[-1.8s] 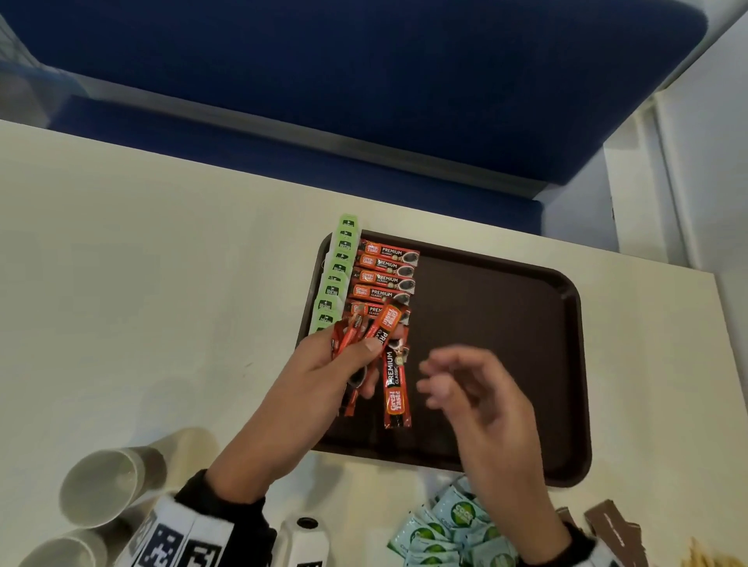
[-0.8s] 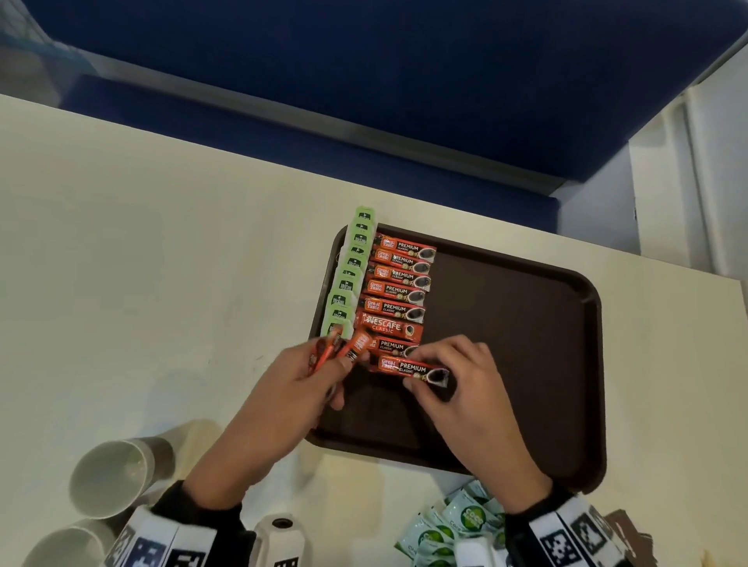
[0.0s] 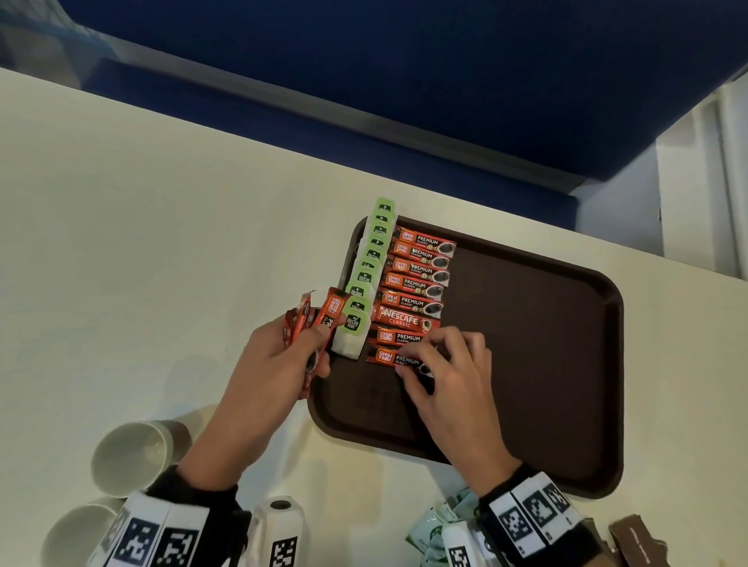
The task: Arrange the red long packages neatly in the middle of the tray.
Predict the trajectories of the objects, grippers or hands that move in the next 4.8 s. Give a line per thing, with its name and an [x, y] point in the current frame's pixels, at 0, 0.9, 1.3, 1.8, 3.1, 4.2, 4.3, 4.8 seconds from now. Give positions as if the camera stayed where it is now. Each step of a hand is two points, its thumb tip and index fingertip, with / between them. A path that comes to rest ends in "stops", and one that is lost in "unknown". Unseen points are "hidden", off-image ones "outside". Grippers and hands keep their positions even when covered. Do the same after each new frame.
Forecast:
red Premium coffee stick: [326, 321] [338, 329] [396, 356] [396, 379] [388, 379] stops
red Nescafe coffee stick: hidden hidden hidden hidden hidden [355, 419] [359, 417] [381, 377]
bunch of red coffee sticks: [303, 331] [312, 343] [354, 357] [310, 337] [298, 355] [326, 354] [320, 352] [321, 361]
left hand: [315, 321]/[332, 333] [331, 331]/[353, 349] [388, 360]/[388, 363] [345, 334]/[350, 348] [331, 355]/[330, 349] [366, 340]/[368, 366] [363, 345]/[356, 369] [359, 346]/[370, 380]
right hand: [403, 373]/[406, 355] [410, 351]/[416, 329] [418, 341]/[411, 323] [435, 370]/[435, 353] [396, 393]/[396, 373] [361, 417]/[365, 403] [375, 409]/[374, 400] [405, 399]/[398, 390]

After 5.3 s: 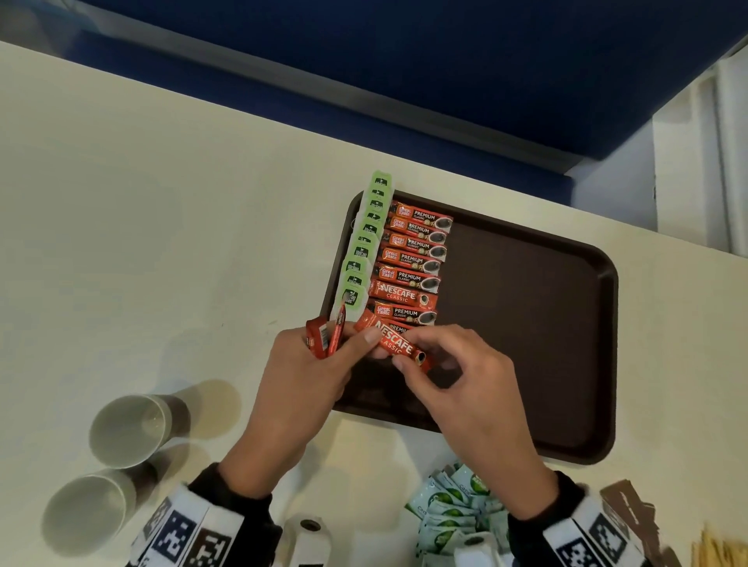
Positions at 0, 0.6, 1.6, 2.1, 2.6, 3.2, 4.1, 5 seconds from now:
red Nescafe coffee stick: [394, 340] [384, 370] [391, 365] stops
red Premium coffee stick: [338, 329] [296, 322] [352, 352] [385, 337] [377, 345] [395, 349] [379, 380] [377, 379]
red Premium coffee stick: hidden hidden hidden [316, 338] [318, 335] [330, 345] [289, 331] [374, 352]
bunch of red coffee sticks: [324, 334] [285, 331] [338, 359] hidden hidden hidden hidden hidden
left hand: [367, 326]/[375, 343] [327, 315]/[338, 338] [381, 359]/[371, 391] [365, 332]/[379, 344] [366, 333]/[372, 347] [379, 352]/[380, 353] [329, 326]/[330, 324] [385, 366]/[398, 321]
right hand: [398, 366]/[402, 339] [393, 386]/[400, 362] [393, 350]/[387, 325] [419, 351]/[417, 349] [387, 398]/[388, 380] [410, 348]/[404, 332] [388, 400]/[397, 371] [419, 359]/[420, 346]

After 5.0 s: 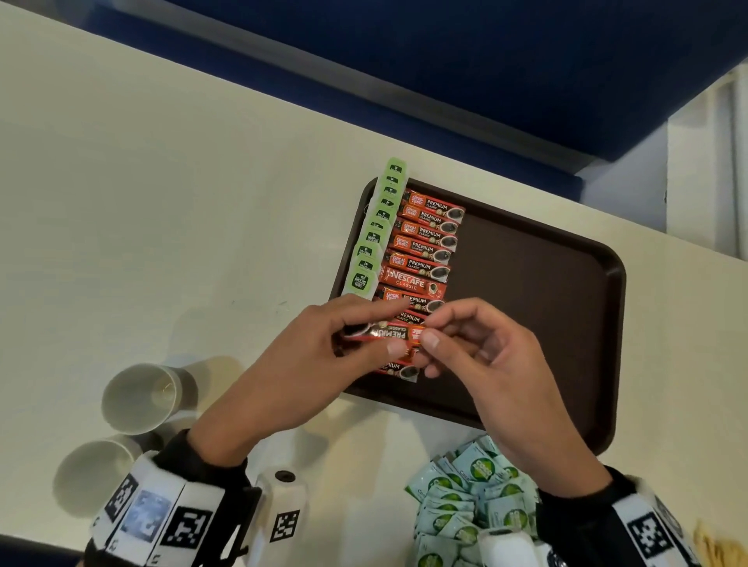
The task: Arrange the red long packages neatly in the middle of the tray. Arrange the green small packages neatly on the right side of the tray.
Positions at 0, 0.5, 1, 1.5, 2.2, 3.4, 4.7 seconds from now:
red Premium coffee stick: [386, 333] [408, 332] [390, 361] [384, 382] stops
bunch of green sachets: [462, 483] [462, 483] [462, 483] [462, 483] [462, 483] [504, 534] [488, 511]
left hand: [397, 347]/[411, 304] [393, 360]/[382, 343] [376, 337]/[367, 334] [360, 367]/[350, 352] [362, 363]/[343, 349] [464, 558]/[453, 452] [454, 519]/[469, 485]
right hand: [431, 341]/[432, 329] [443, 320]/[447, 298] [390, 365]/[386, 337] [408, 384]/[413, 375] [417, 386]/[427, 377] [510, 534]/[535, 462] [493, 504]/[519, 451]

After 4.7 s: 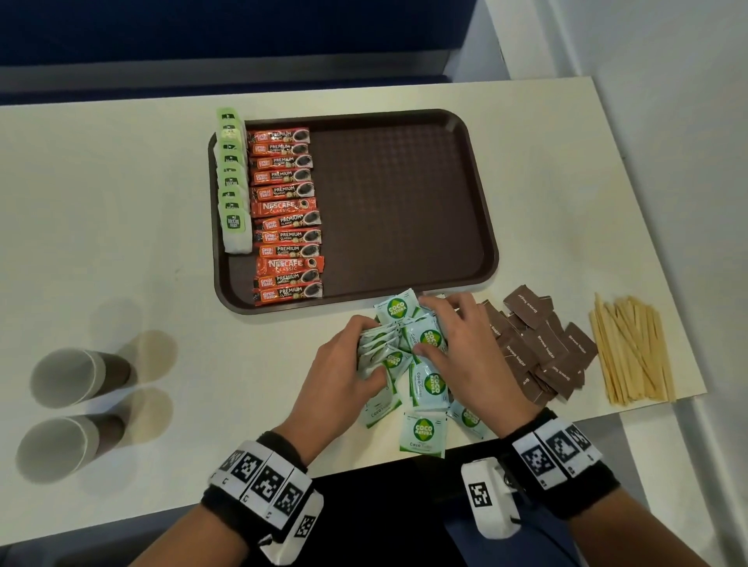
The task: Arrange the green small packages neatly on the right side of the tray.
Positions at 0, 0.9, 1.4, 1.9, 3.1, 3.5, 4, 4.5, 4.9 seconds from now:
bunch of green sachets: [392, 341] [357, 309] [348, 228] [317, 190] [256, 170] [249, 179] [239, 179] [246, 175] [269, 161]
green Coco sachet: hidden hidden hidden hidden [324, 142] [326, 140] [327, 137] [322, 127] [311, 103]
left hand: [384, 369]/[382, 336] [350, 310]/[345, 283] [324, 236]/[338, 207] [330, 190]/[319, 173] [265, 157]/[247, 147] [255, 161]/[236, 154] [243, 160]/[227, 156] [252, 159]/[237, 154] [270, 139]/[268, 136]
right hand: [415, 346]/[421, 297] [419, 299]/[426, 282] [367, 232]/[368, 206] [337, 201]/[356, 176] [334, 138]/[327, 129] [336, 141]/[331, 129] [332, 143]/[328, 127] [326, 127]/[326, 115] [305, 140]/[303, 127]

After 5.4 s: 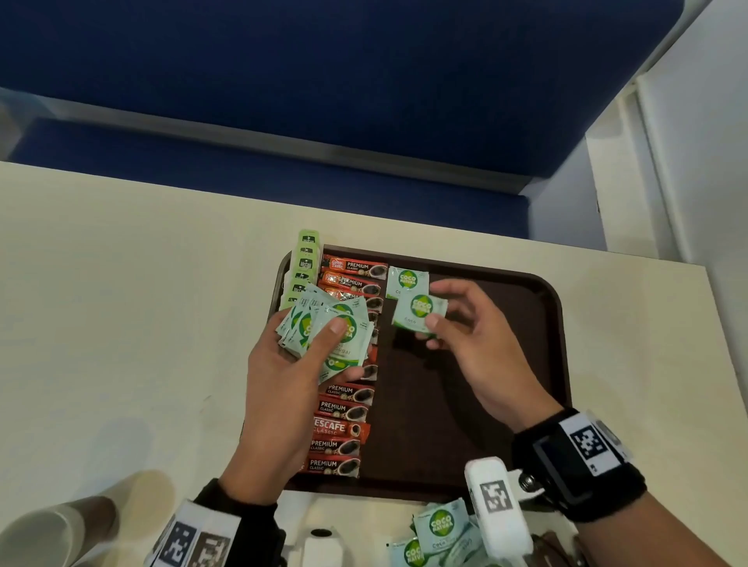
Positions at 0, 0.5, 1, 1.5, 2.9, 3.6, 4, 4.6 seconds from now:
bunch of green sachets: [326, 333] [313, 341] [318, 342] [323, 342] [327, 339] [325, 339] [355, 332] [345, 309]
green Coco sachet: [420, 311] [408, 294] [406, 294] [407, 293] [408, 281] stops
left hand: [337, 327]/[322, 302] [324, 337]/[306, 315] [326, 335]/[308, 313] [334, 338]/[318, 312] [341, 333]/[325, 315] [341, 334]/[320, 313] [372, 325]/[358, 305] [369, 307]/[353, 292]
right hand: [430, 317]/[432, 291] [418, 295]/[419, 273] [407, 307]/[417, 275] [406, 301]/[421, 268] [415, 323]/[422, 284] [410, 321]/[414, 279] [396, 328]/[397, 301] [412, 328]/[414, 318]

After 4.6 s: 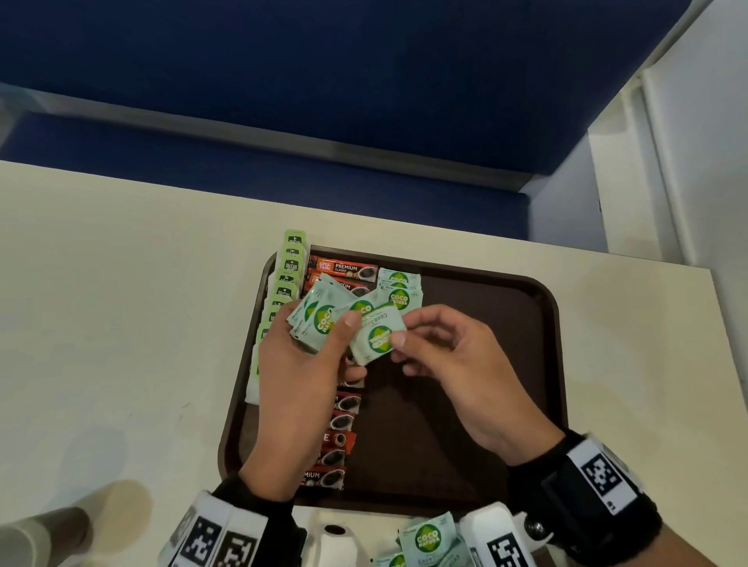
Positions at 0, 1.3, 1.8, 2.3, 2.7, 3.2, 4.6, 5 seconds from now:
bunch of green sachets: [327, 316] [320, 334] [319, 339] [316, 341] [320, 339] [310, 340] [303, 345] [305, 346]
green Coco sachet: [378, 336] [400, 322] [401, 317] [398, 315] [398, 315] [395, 308] stops
green Coco sachet: hidden [350, 334] [347, 338] [346, 340] [349, 338] [366, 351] [398, 324] [396, 324]
left hand: [353, 314]/[337, 297] [343, 338]/[324, 317] [335, 343]/[319, 322] [334, 344]/[317, 324] [339, 342]/[321, 322] [341, 340]/[331, 324] [327, 343]/[316, 333] [331, 343]/[318, 333]
right hand: [398, 336]/[401, 325] [420, 325]/[417, 318] [417, 314]/[436, 301] [415, 311]/[434, 299] [417, 307]/[436, 299] [383, 359]/[389, 355] [413, 327]/[422, 329] [409, 328]/[421, 330]

